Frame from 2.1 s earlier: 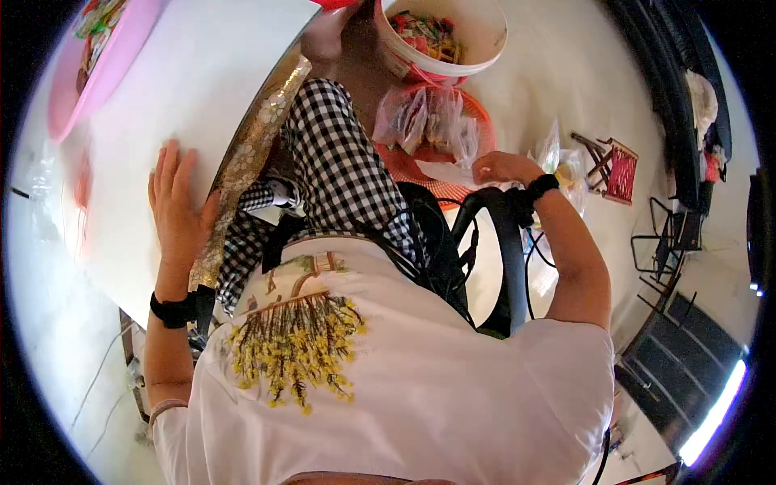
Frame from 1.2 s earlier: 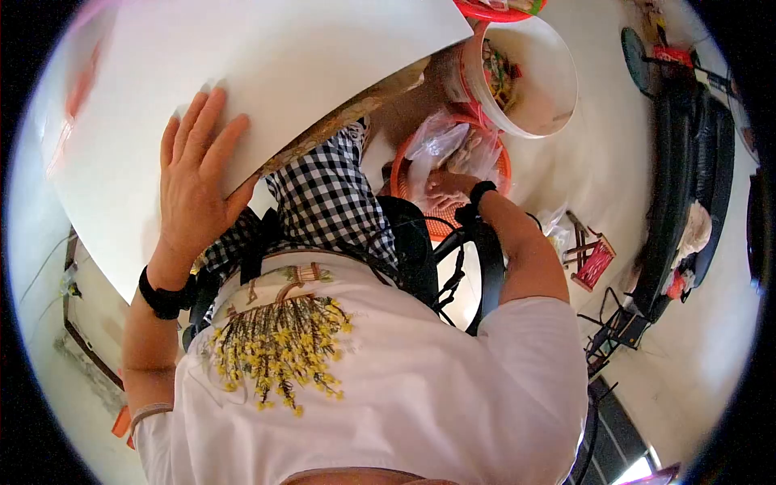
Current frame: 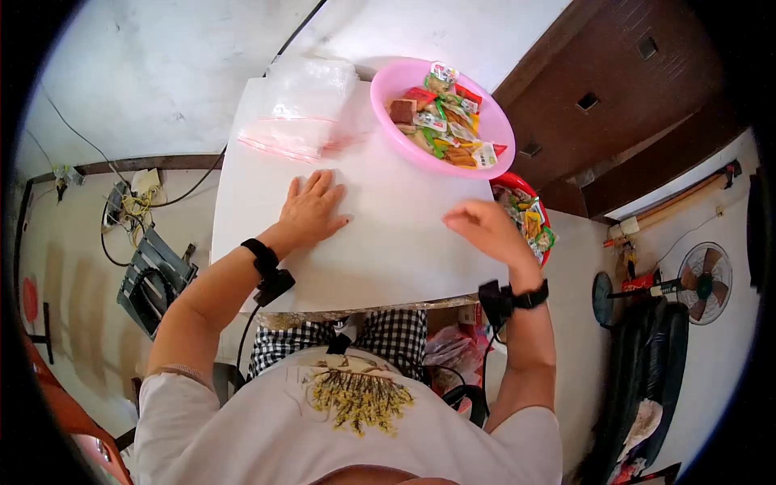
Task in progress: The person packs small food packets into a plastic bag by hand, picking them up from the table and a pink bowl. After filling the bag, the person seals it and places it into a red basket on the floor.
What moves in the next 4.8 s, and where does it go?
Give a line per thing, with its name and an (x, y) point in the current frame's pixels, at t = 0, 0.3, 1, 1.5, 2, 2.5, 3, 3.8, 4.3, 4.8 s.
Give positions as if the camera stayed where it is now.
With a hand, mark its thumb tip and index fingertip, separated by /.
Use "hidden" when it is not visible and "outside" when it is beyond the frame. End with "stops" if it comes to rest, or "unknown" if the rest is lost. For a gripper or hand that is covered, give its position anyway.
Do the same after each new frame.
green-edged snack packet: (432, 122) (432, 122) (428, 120) (436, 125) (357, 191) (357, 191) (357, 191) (357, 191) (333, 184) (328, 178)
green-edged snack packet: hidden hidden hidden hidden hidden hidden (446, 112) (402, 192) (366, 188) (369, 190)
left hand: (344, 221)/(340, 189) (344, 214)/(339, 183) (340, 212)/(336, 183) (341, 212)/(338, 184) (323, 200)/(337, 174) (326, 200)/(332, 178) (324, 200)/(331, 177) (324, 198)/(330, 178) (314, 194)/(321, 165) (347, 221)/(348, 183)
right hand: (451, 223)/(449, 222) (447, 123)/(450, 131) (429, 114)/(434, 120) (453, 148)/(447, 144) (379, 187)/(375, 180) (462, 100)/(464, 98) (456, 107)/(455, 103) (423, 196)/(417, 186) (378, 213)/(378, 202) (463, 98)/(466, 102)

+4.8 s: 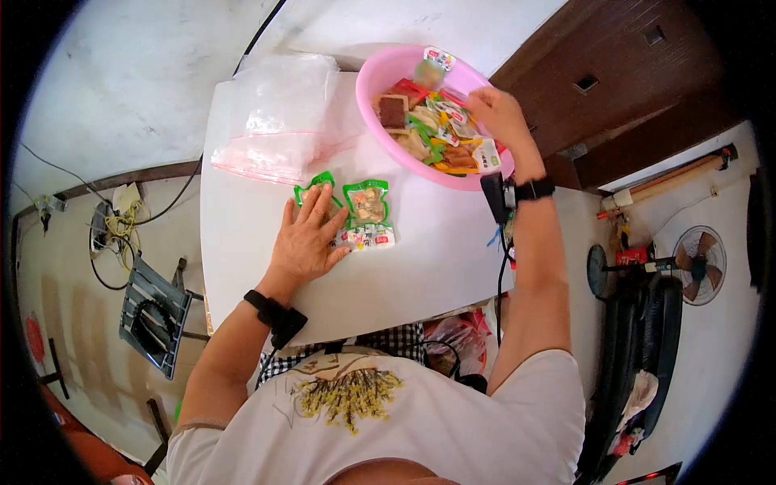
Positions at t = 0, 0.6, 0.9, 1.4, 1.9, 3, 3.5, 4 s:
green-edged snack packet: (433, 68) (432, 68) (442, 70) (440, 238) (402, 226) stops
green packet of pale snacks: hidden hidden hidden hidden hidden (469, 93) (479, 91) (462, 109)
right hand: (469, 99)/(470, 102) (442, 66)/(446, 56) (445, 66)/(452, 62) (455, 234)/(452, 221) (408, 256)/(405, 263) (482, 95)/(481, 94) (502, 94)/(500, 87) (395, 137)/(388, 139)

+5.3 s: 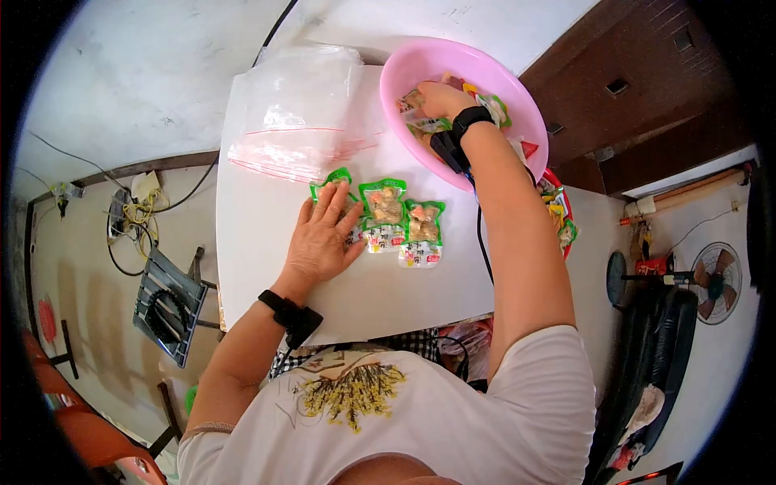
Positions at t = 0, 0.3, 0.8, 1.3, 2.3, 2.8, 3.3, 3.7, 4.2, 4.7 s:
green-edged snack packet: hidden (420, 107) (431, 88) (476, 166) (453, 223) (446, 216) (447, 209) stops
clear zip bag with red seal: (298, 114) (298, 114) (298, 114) (298, 114) (298, 114) (298, 114) (308, 113) (311, 100) (307, 118) (403, 219)
left hand: (359, 241)/(357, 204) (357, 242)/(356, 203) (359, 239)/(356, 203) (359, 241)/(357, 208) (306, 229)/(300, 202) (283, 183)/(286, 155) (280, 155)/(283, 142) (297, 138)/(296, 128) (287, 120)/(286, 117) (389, 292)/(377, 292)
right hand: (422, 114)/(421, 96) (417, 124)/(418, 93) (435, 84)/(442, 81) (501, 161)/(503, 165) (439, 265)/(456, 222) (406, 282)/(429, 236) (387, 273)/(402, 226) (384, 274)/(402, 232) (386, 274)/(405, 235) (398, 289)/(400, 276)

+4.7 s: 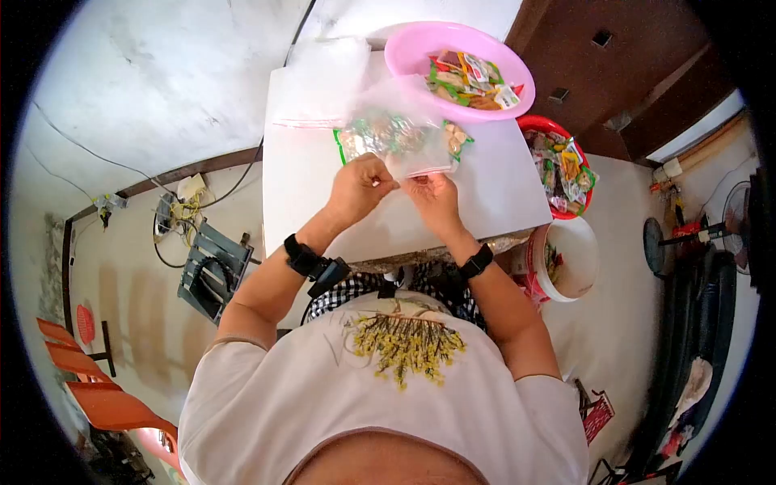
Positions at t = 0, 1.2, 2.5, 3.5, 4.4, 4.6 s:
green-edged snack packet: (355, 143) (352, 140) (315, 193) (342, 265) (336, 234) (336, 234)
clear zip bag with red seal: (400, 131) (410, 188) (405, 185) (348, 191) (335, 187) (332, 187)
left hand: (395, 185)/(384, 184) (363, 166)/(349, 155) (312, 211)/(289, 187) (316, 257)/(323, 256) (306, 246)/(313, 229) (309, 247)/(314, 228)
right hand: (402, 182)/(404, 176) (432, 235)/(435, 233) (429, 231)/(430, 228) (369, 224)/(369, 218) (324, 250)/(316, 245) (322, 252)/(315, 246)

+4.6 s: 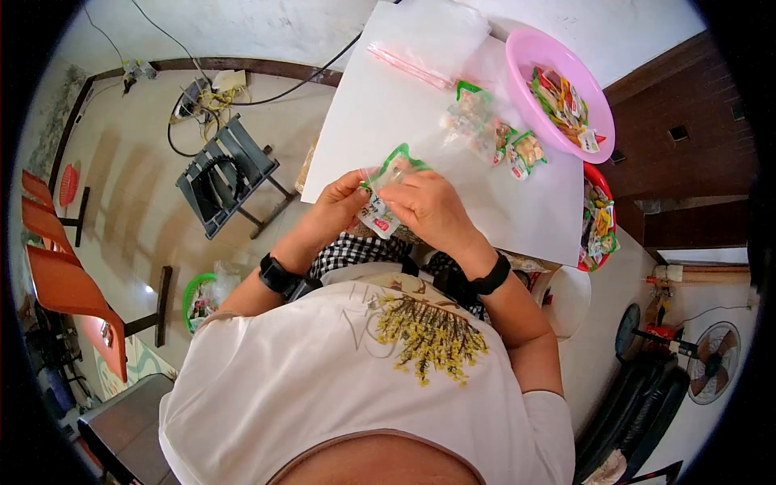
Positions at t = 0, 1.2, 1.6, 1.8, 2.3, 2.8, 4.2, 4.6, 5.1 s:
green-edged snack packet: (390, 189) (404, 180) (413, 167) (419, 157) (424, 155) (429, 146) (410, 120) stops
green-edged snack packet: (467, 108) (467, 108) (467, 108) (467, 108) (467, 108) (467, 108) (467, 108) (471, 104) (479, 90)
clear zip bag with red seal: (439, 145) (441, 165) (446, 162) (449, 158) (453, 157) (463, 149) (437, 151) (434, 155) (429, 157)
left hand: (368, 192)/(381, 174) (384, 215)/(398, 190) (404, 208)/(414, 182) (401, 194)/(407, 177) (413, 183)/(413, 172) (421, 179)/(421, 172) (402, 154)/(406, 148) (396, 156)/(400, 152) (395, 155)/(395, 153)
right hand: (389, 205)/(385, 196) (442, 214)/(441, 208) (438, 216)/(439, 211) (441, 215)/(441, 210) (446, 215)/(446, 210) (464, 192)/(464, 184) (427, 220)/(423, 203) (484, 100)/(499, 89) (507, 82)/(508, 80)

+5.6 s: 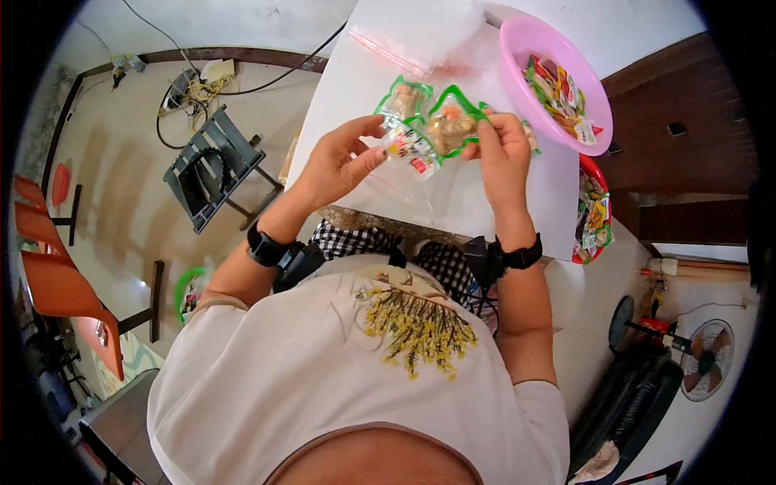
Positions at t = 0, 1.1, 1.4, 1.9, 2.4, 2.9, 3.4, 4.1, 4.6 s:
green-edged snack packet: (436, 131) (363, 220) (394, 187) (445, 145) (454, 129) stops
green-edged snack packet: (529, 138) (529, 138) (529, 138) (529, 138) (529, 138) (528, 143) (537, 154) (444, 138) (321, 158)
clear zip bag with red seal: (406, 177) (406, 143) (416, 138) (436, 144) (440, 146) (432, 156) (425, 156) (425, 156) (417, 158)
left hand: (385, 152)/(385, 117) (334, 220)/(346, 219) (373, 188)/(386, 188) (428, 153)/(442, 152) (442, 177)/(445, 145) (422, 190)/(432, 179) (374, 221)/(384, 228) (443, 164)/(449, 164) (314, 178)/(322, 163)
right hand: (481, 120)/(480, 127) (419, 193)/(423, 191) (418, 189)/(418, 184) (412, 195)/(414, 189) (423, 196)/(426, 191) (479, 166)/(492, 152) (526, 169)/(529, 159) (472, 166)/(469, 141) (417, 209)/(430, 195)

